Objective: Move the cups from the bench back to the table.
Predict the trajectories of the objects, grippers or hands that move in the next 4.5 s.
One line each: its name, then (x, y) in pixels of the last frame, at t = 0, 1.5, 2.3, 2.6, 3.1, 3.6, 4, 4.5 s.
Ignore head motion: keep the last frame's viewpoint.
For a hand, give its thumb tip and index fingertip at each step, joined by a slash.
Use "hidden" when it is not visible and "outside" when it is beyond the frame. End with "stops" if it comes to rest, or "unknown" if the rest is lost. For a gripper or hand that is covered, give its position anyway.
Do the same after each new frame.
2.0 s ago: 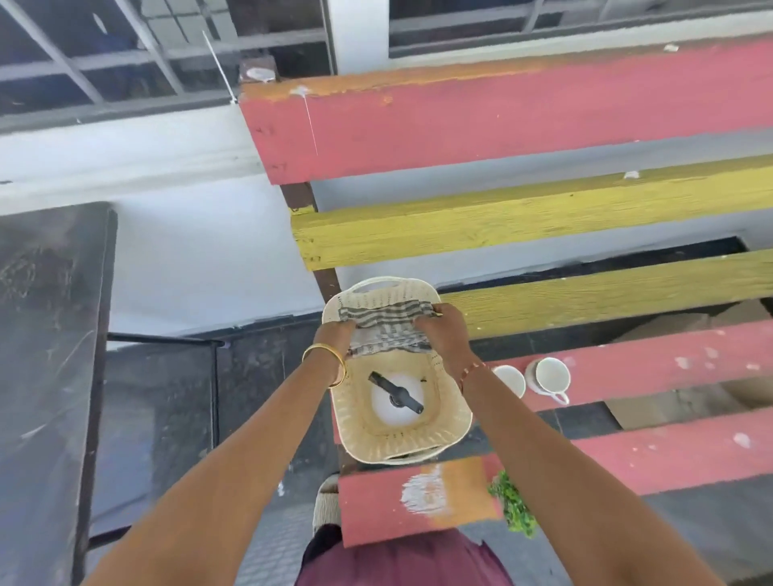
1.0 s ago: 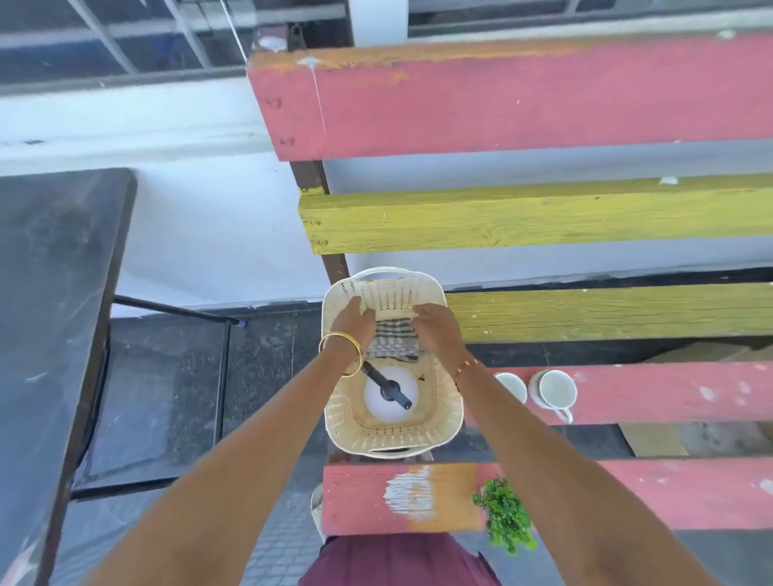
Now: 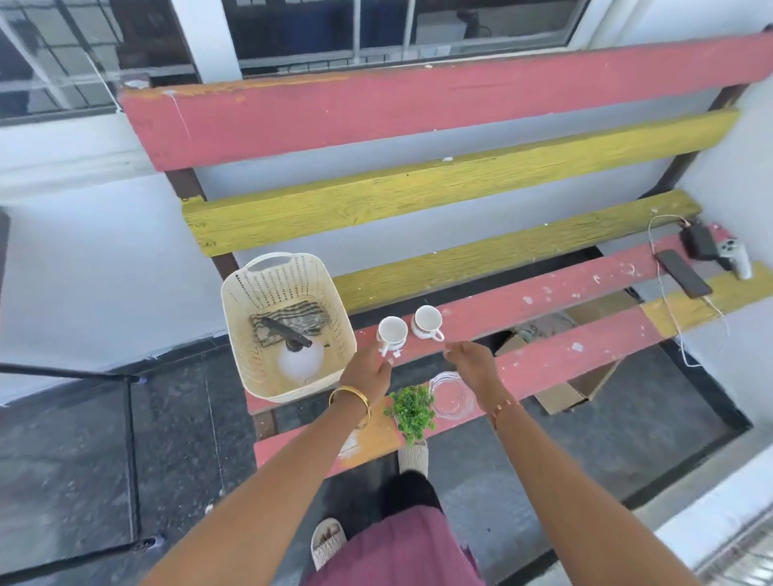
white ceramic cup: (391, 335) (400, 322) (115, 320) outside outside outside outside outside
white ceramic cup: (428, 323) (432, 307) (183, 277) outside outside outside outside outside
left hand: (388, 358)/(383, 339) (410, 329)/(387, 301) (131, 348)/(73, 320) outside outside outside outside outside
right hand: (450, 358)/(452, 361) (430, 321)/(436, 293) (183, 316)/(194, 258) outside outside outside outside outside

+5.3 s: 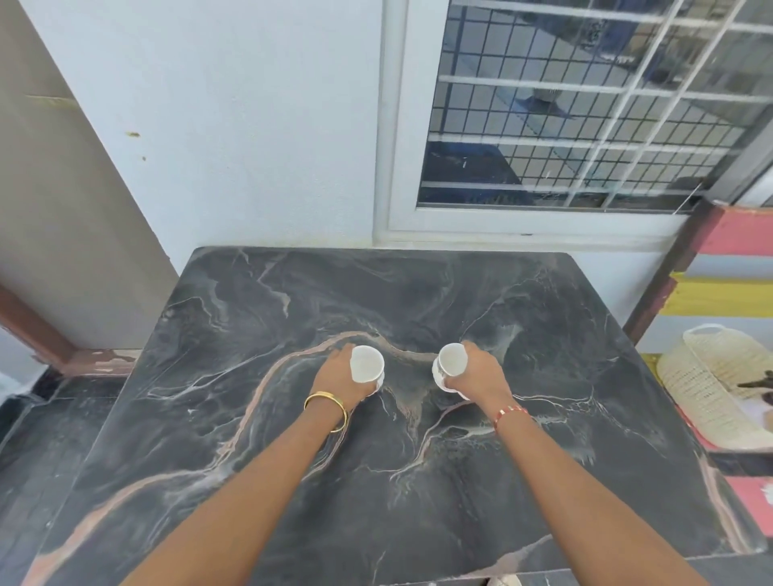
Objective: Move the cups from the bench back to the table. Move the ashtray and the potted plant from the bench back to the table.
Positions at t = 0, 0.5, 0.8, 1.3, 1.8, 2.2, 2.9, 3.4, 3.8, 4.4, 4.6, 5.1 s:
left hand: (384, 378)/(360, 357) (387, 375)/(350, 333) (419, 346)/(395, 312) (602, 400)/(583, 361) outside outside outside outside outside outside outside outside
right hand: (440, 374)/(459, 354) (434, 373)/(463, 340) (461, 360)/(487, 331) (639, 403)/(666, 381) outside outside outside outside outside outside outside outside

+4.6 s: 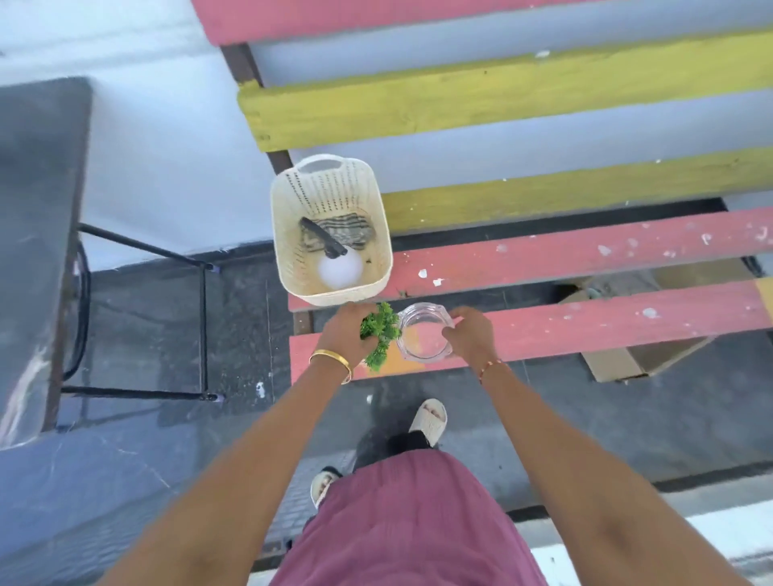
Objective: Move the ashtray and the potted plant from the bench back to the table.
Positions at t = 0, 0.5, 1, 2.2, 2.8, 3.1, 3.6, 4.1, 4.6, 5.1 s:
clear glass ashtray: (425, 332) (255, 362) outside outside outside outside stops
small green potted plant: (379, 332) (176, 357) outside outside outside outside outside outside outside outside
left hand: (373, 338)/(376, 310) (149, 371)/(149, 330) outside outside outside outside outside outside outside outside
right hand: (449, 332)/(447, 319) (264, 357)/(279, 353) outside/(17, 319) outside outside outside outside outside outside outside

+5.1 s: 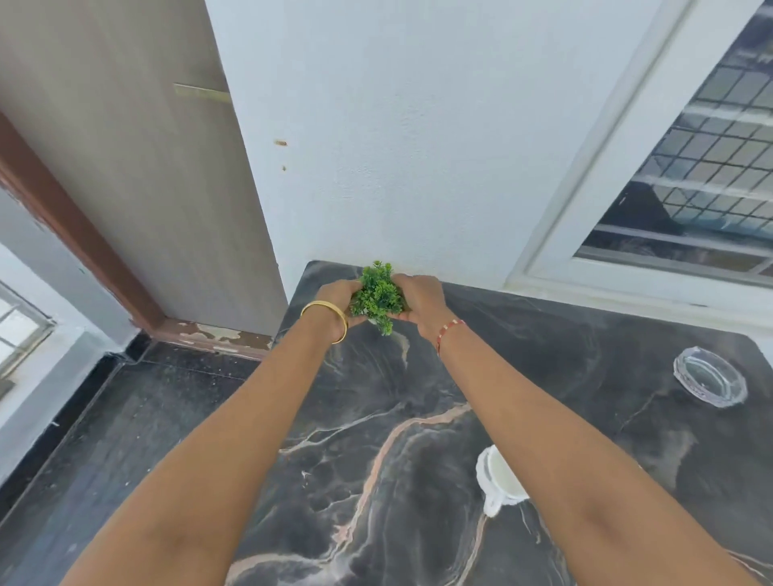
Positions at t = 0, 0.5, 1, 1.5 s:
small green potted plant: (377, 296) (364, 283) stops
left hand: (365, 285)/(368, 287) (351, 272)/(357, 271) (332, 277)/(338, 266) (452, 363)/(448, 344)
right hand: (385, 278)/(387, 287) (371, 275)/(374, 275) (400, 264)/(409, 280) (537, 349)/(534, 376)

